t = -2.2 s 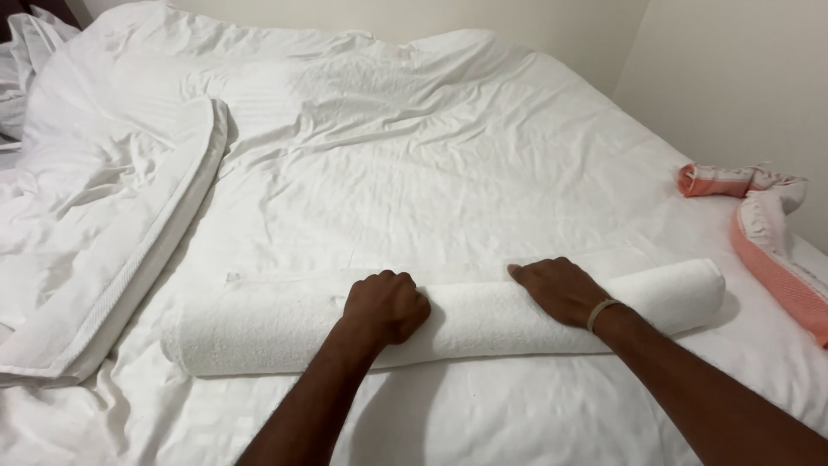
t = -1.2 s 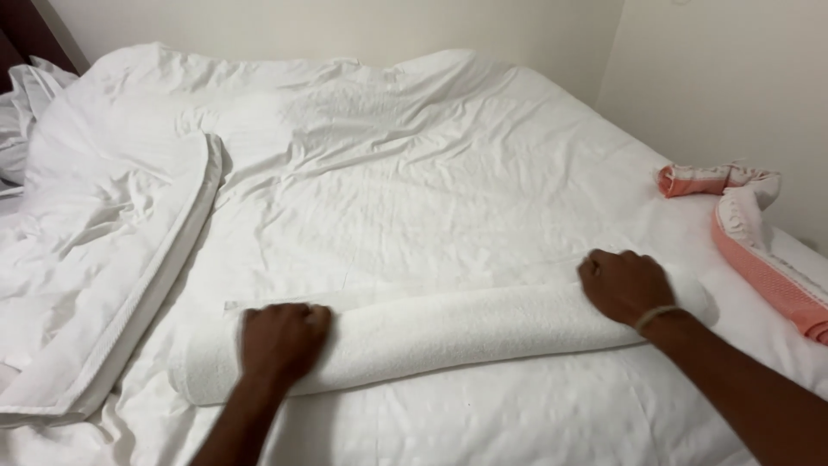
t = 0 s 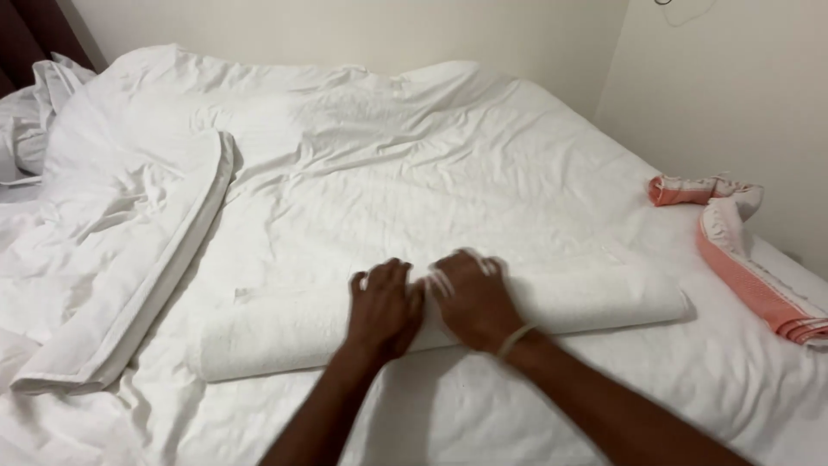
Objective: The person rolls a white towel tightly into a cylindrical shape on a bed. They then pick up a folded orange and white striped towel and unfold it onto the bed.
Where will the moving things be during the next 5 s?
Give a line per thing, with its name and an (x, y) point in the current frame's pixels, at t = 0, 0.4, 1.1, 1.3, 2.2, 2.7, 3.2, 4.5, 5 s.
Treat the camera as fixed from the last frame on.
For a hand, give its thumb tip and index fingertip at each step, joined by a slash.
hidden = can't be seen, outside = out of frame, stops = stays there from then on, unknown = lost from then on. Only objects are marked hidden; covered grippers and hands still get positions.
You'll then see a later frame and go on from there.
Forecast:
white rolled towel: (440, 317) (441, 316) (449, 319) (451, 320) (439, 312) (430, 312) (439, 318) (441, 344) (452, 379)
left hand: (413, 295)/(404, 269) (423, 294)/(410, 279) (281, 305)/(266, 291) (262, 312)/(243, 299) (299, 362)/(314, 297) (344, 287)/(336, 271) (356, 292)/(350, 292) (306, 391)/(312, 321) outside/(122, 429)
right hand: (449, 281)/(453, 273) (452, 295)/(466, 273) (661, 305)/(660, 285) (662, 304)/(663, 285) (570, 326)/(531, 275) (556, 326)/(521, 278) (559, 335)/(530, 282) (578, 351)/(562, 294) (649, 384)/(616, 321)

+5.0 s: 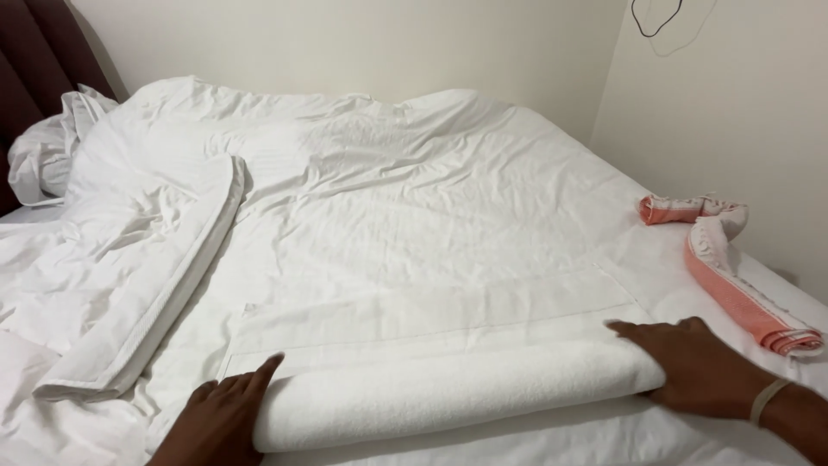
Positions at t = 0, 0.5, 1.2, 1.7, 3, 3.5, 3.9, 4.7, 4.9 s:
white rolled towel: (453, 384) (442, 314) (422, 206) (436, 284) (453, 319) (459, 321) (451, 315) (444, 316) (445, 313)
left hand: outside/(141, 432) (141, 331)/(172, 281) (277, 224)/(286, 196) (289, 326)/(288, 279) (395, 278)/(373, 257) (395, 280)/(372, 260) (390, 276)/(369, 257) (350, 289)/(333, 273) (373, 295)/(364, 289)

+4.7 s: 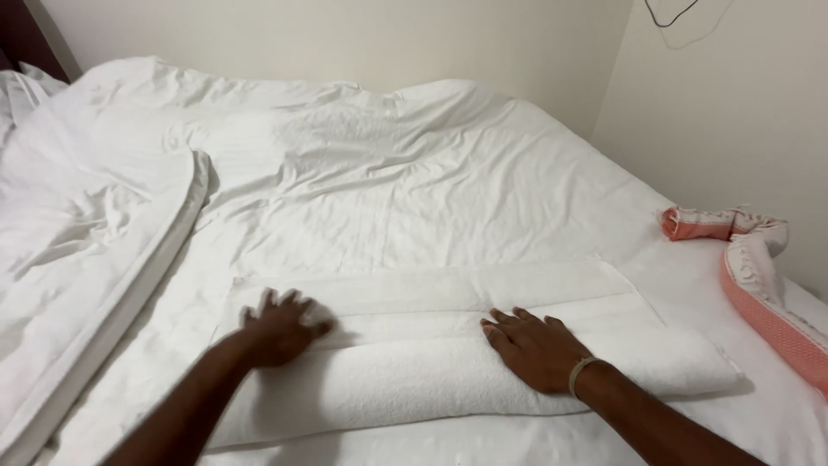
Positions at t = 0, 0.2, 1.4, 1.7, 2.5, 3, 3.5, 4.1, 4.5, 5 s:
left hand: (328, 329)/(309, 304) (355, 341)/(345, 328) (353, 345)/(337, 315) (351, 350)/(337, 318) (352, 342)/(334, 312) (351, 346)/(333, 315) (347, 346)/(336, 317) (239, 366)/(241, 351) (184, 404)/(153, 364) (275, 454)/(288, 360)
right hand: (493, 337)/(489, 323) (496, 339)/(491, 324) (534, 328)/(537, 300) (546, 334)/(545, 302) (513, 349)/(524, 313) (669, 352)/(687, 325) (545, 350)/(542, 334) (540, 359)/(540, 341) (542, 363)/(541, 346) (589, 427)/(557, 342)

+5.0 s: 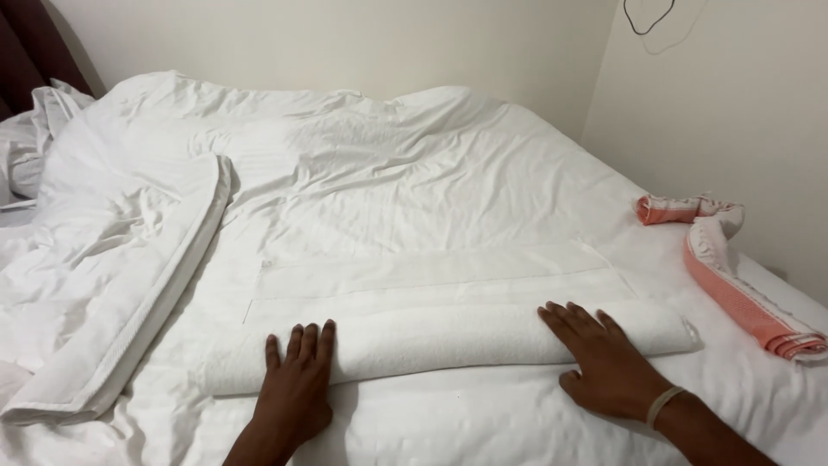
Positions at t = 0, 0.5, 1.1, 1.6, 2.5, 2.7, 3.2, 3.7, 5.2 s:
white rolled towel: (448, 329) (453, 359) (445, 339) (443, 321) (442, 327) (439, 331) (445, 326) (444, 328) (447, 321)
left hand: (315, 398)/(323, 325) (296, 402)/(323, 354) (309, 338)/(323, 341) (311, 320)/(326, 318) (334, 312)/(330, 321) (374, 289)/(370, 280) (425, 306)/(415, 276) (425, 300)/(406, 272) (335, 380)/(352, 306)
right hand: (568, 372)/(542, 306) (600, 382)/(569, 338) (572, 319)/(550, 307) (555, 296)/(542, 288) (547, 305)/(539, 300) (545, 308)/(539, 305) (460, 283)/(455, 271) (483, 298)/(506, 276) (571, 353)/(531, 289)

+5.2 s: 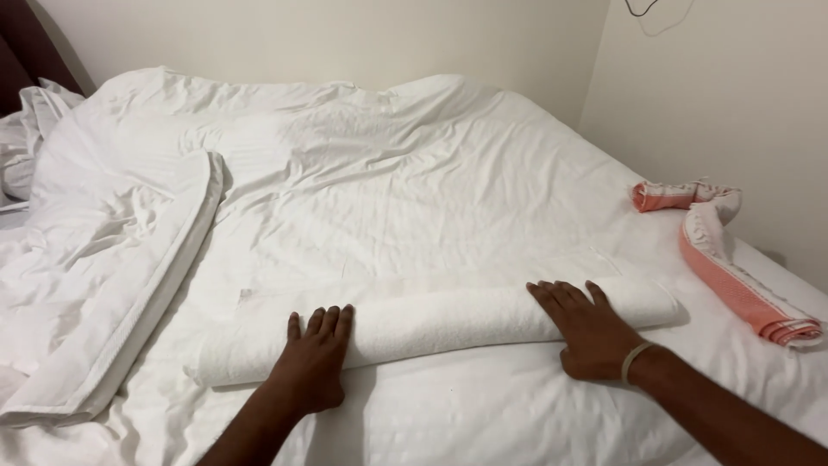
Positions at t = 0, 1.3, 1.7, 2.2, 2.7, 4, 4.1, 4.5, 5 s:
white rolled towel: (442, 321) (440, 325) (440, 323) (443, 311) (433, 312) (434, 295) (428, 297) (427, 302) (424, 305)
left hand: (330, 385)/(345, 308) (314, 364)/(336, 342) (278, 344)/(278, 327) (296, 308)/(252, 314) (371, 361)/(369, 283) (357, 286)/(328, 245) (389, 276)/(367, 248) (378, 293)/(352, 274) (228, 323)/(182, 332)
right hand: (569, 350)/(528, 286) (557, 306)/(531, 286) (559, 303)/(542, 284) (596, 277)/(589, 283) (480, 326)/(454, 268) (485, 274)/(482, 238) (421, 279)/(427, 249) (497, 276)/(505, 259) (604, 280)/(627, 264)

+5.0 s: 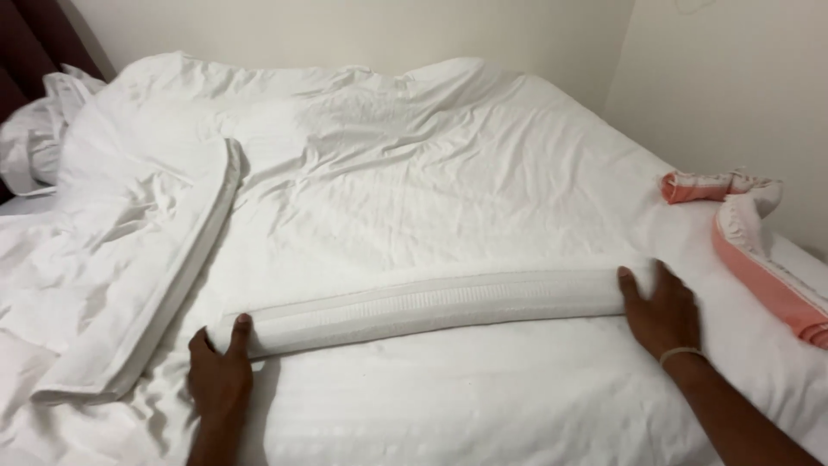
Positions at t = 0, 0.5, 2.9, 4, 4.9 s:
white rolled towel: (442, 300) (448, 301) hidden (208, 253) (223, 254)
left hand: (249, 316)/(205, 323) (230, 302)/(221, 352) unknown
right hand: (629, 278)/(653, 261) (655, 301)/(647, 314) (267, 369)/(268, 344) (275, 381)/(270, 353) (749, 297)/(774, 258)

